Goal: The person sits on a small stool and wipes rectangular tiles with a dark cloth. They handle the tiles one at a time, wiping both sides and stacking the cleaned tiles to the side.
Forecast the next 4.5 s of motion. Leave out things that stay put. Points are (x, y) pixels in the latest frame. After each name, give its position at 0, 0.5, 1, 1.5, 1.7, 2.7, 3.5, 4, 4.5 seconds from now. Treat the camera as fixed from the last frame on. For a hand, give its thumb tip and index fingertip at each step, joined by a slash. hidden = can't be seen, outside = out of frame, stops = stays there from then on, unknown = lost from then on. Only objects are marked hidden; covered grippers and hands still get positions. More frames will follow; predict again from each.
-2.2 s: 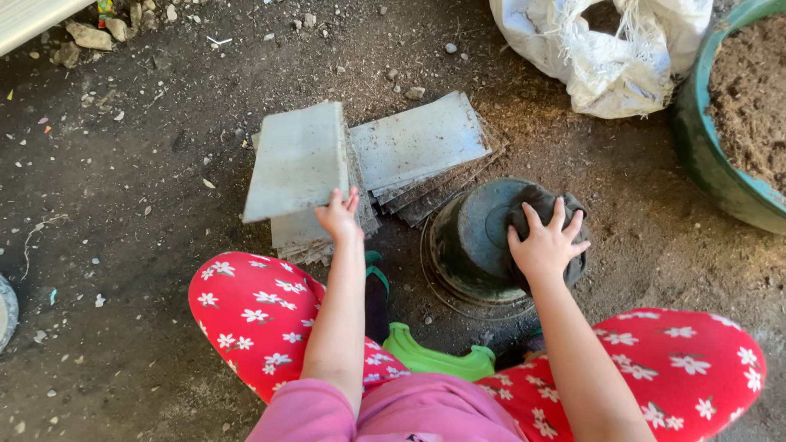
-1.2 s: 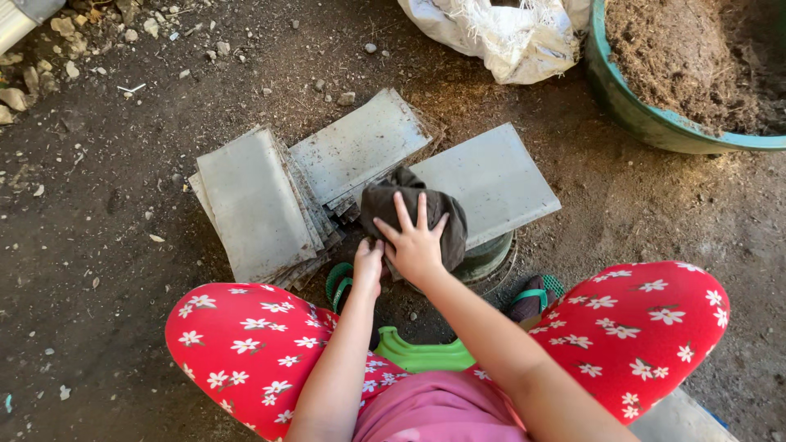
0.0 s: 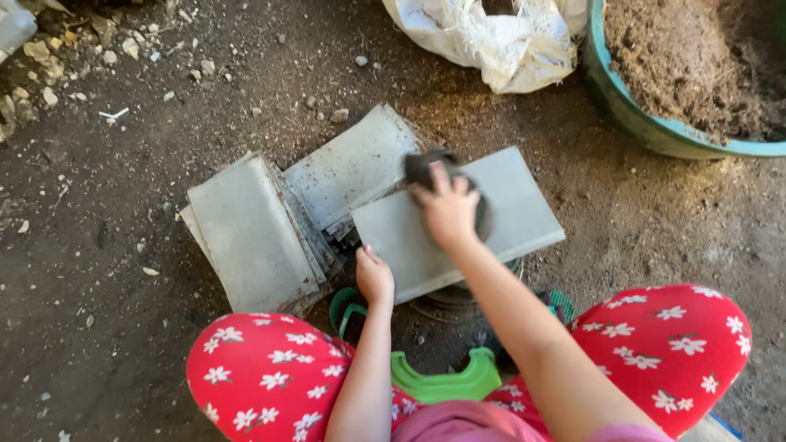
dark cloth: (445, 194) (530, 157) (555, 197) (583, 185) (583, 165) (625, 163) (447, 222) (595, 165) (496, 232)
gray rectangular tile: (457, 225) (452, 229) (444, 224) (469, 224) (467, 225) (455, 228) (473, 236) (465, 234) (457, 237)
left hand: (369, 245)/(370, 250) (370, 246)/(370, 251) (361, 248)/(363, 253) (474, 293)/(467, 294) (470, 171)/(491, 178) (434, 190)/(393, 158) (385, 252)/(380, 264) (377, 245)/(371, 255) (382, 240)/(370, 248)
right hand: (428, 200)/(414, 190) (508, 183)/(503, 161) (536, 205)/(522, 187) (608, 174)/(603, 145) (591, 188)/(585, 152) (624, 173)/(618, 141) (432, 236)/(415, 215) (582, 166)/(572, 148) (488, 257)/(479, 236)

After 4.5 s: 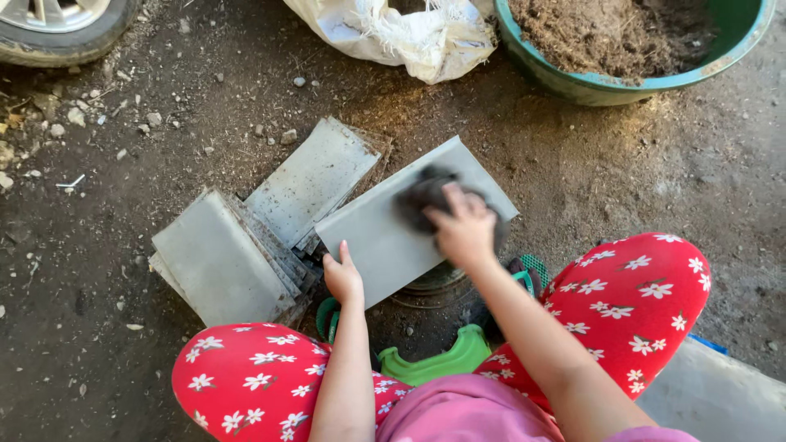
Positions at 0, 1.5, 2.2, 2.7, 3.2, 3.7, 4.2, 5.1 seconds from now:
dark cloth: (445, 206) (496, 133) (518, 153) (515, 153) (380, 233) (510, 107) (434, 160) (533, 117)
gray rectangular tile: (415, 221) (371, 192) (436, 205) (412, 215) (420, 209) (416, 214) stops
left hand: (343, 239)/(336, 251) (272, 202)/(276, 200) (347, 255)/(353, 250) (335, 262)/(326, 241) (354, 264)/(354, 255) (349, 251)/(349, 251) (347, 250)/(348, 247) (400, 168)/(378, 122)
right hand: (443, 232)/(430, 214) (519, 121)/(511, 100) (542, 119)/(529, 120) (532, 141)/(516, 119) (375, 255)/(354, 241) (502, 120)/(485, 106) (427, 176)/(410, 162) (555, 97)/(546, 63)

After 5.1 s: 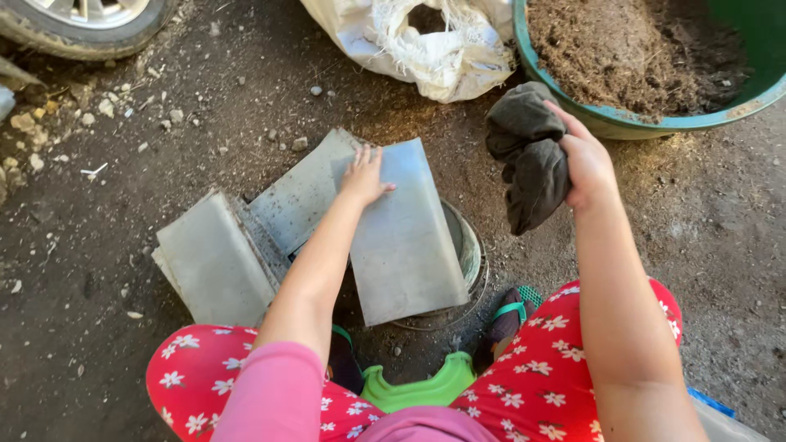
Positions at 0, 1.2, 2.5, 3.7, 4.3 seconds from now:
dark cloth: (528, 153) (439, 212) (490, 147) (468, 204) (512, 211)
gray rectangular tile: (403, 233) (424, 256) (383, 230) (375, 222) (420, 254)
left hand: (397, 188)/(378, 141) (337, 268)/(339, 275) (293, 243)/(287, 238) (283, 246)/(274, 244) (338, 298)/(339, 294)
right hand: (552, 135)/(545, 99) (423, 222)/(406, 205) (505, 147)/(484, 117) (479, 171)/(468, 159) (521, 195)/(510, 179)

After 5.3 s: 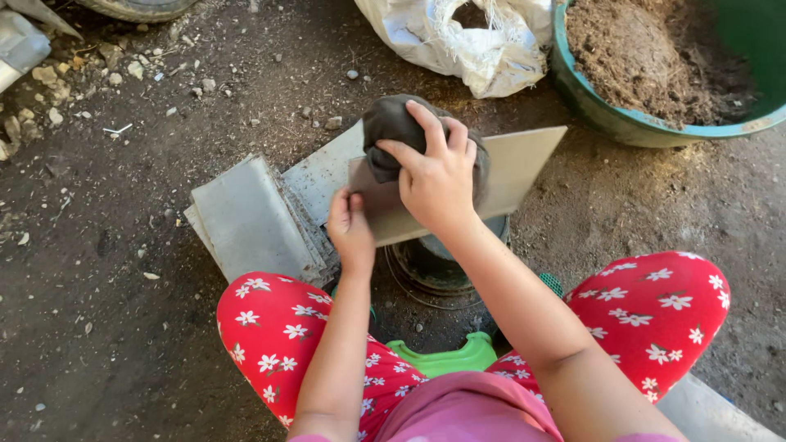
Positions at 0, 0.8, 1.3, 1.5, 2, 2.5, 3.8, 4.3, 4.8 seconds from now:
dark cloth: (411, 145) (476, 200) (435, 207) (446, 222) (461, 236) (461, 236) (450, 217) stops
gray rectangular tile: (461, 182) (373, 118) (403, 92) (415, 95) (699, 192) outside hidden hidden hidden
gray rectangular tile: (250, 223) (250, 223) (250, 223) (250, 223) (250, 223) (250, 223) (250, 223) (260, 221) (240, 147)
left hand: (361, 193)/(362, 187) (278, 213)/(281, 216) (329, 191)/(327, 189) (328, 191)/(332, 190) (428, 184)/(426, 162) (363, 172)/(366, 158) (303, 267)/(301, 268) (315, 243)/(314, 241) (273, 198)/(257, 193)
right hand: (412, 170)/(387, 151) (494, 191)/(484, 168) (443, 218)/(436, 194) (447, 240)/(444, 210) (713, 269)/(713, 249) outside (437, 237)/(430, 214) (439, 236)/(433, 214) (439, 231)/(436, 202)

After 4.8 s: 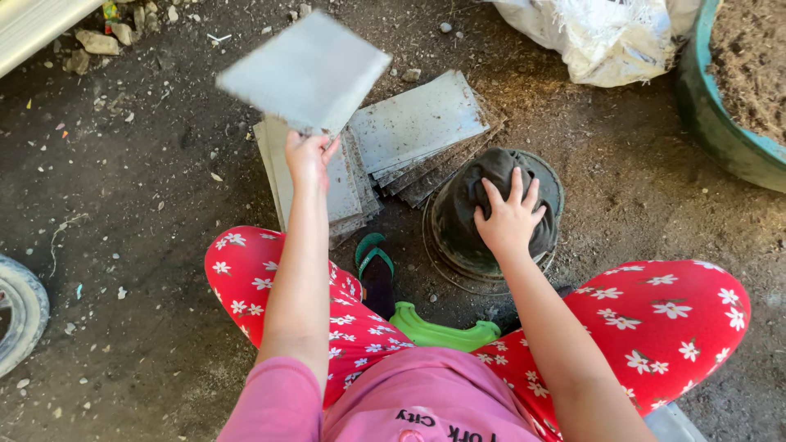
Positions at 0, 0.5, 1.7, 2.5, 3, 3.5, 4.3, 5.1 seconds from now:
dark cloth: (494, 200) (495, 200) (436, 205) (625, 122) (478, 157) (645, 164) (651, 146) (550, 174)
gray rectangular tile: (305, 74) (429, 127) (489, 175) (494, 186) (497, 194) (485, 183) (488, 180) (483, 147)
left hand: (325, 133)/(312, 124) (401, 160)/(393, 152) (414, 246)/(410, 230) (406, 202)/(403, 204) (407, 196)/(404, 197) (433, 242)/(431, 250) (488, 135)/(475, 81) (411, 139)/(402, 151)
right hand: (478, 210)/(484, 179) (478, 212)/(483, 183) (431, 217)/(414, 197) (604, 126)/(596, 110) (461, 169)/(452, 154) (656, 157)/(652, 132) (668, 151)/(673, 111) (532, 193)/(518, 175)

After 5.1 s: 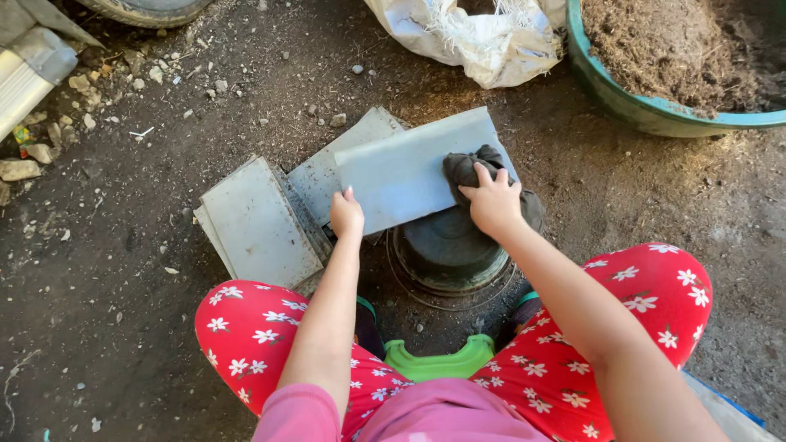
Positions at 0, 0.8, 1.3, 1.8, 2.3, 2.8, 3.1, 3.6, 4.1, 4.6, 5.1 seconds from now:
dark cloth: (486, 182) (510, 154) (417, 232) (561, 199) (406, 83) (553, 161) (530, 152) (556, 185) (397, 125) (398, 82) (393, 226)
gray rectangular tile: (420, 172) (441, 233) (448, 227) (440, 226) (432, 180) (421, 177) (444, 177) (447, 213) (441, 219) (441, 219) (459, 214)
left hand: (351, 182)/(346, 195) (370, 264)/(370, 268) (361, 239)/(358, 250) (359, 239)/(357, 248) (349, 178)/(343, 174) (326, 195)/(325, 191) (345, 212)/(341, 209) (369, 268)/(391, 252) (311, 154)/(355, 159) (217, 156)/(231, 125) (369, 237)/(378, 238)
right hand: (477, 202)/(460, 189) (500, 158)/(486, 148) (398, 251)/(382, 234) (566, 193)/(562, 177) (428, 127)/(397, 106) (571, 134)/(556, 118) (564, 128)/(553, 114) (567, 173)/(549, 163) (416, 132)/(387, 112) (374, 112)/(355, 99) (381, 240)/(366, 225)

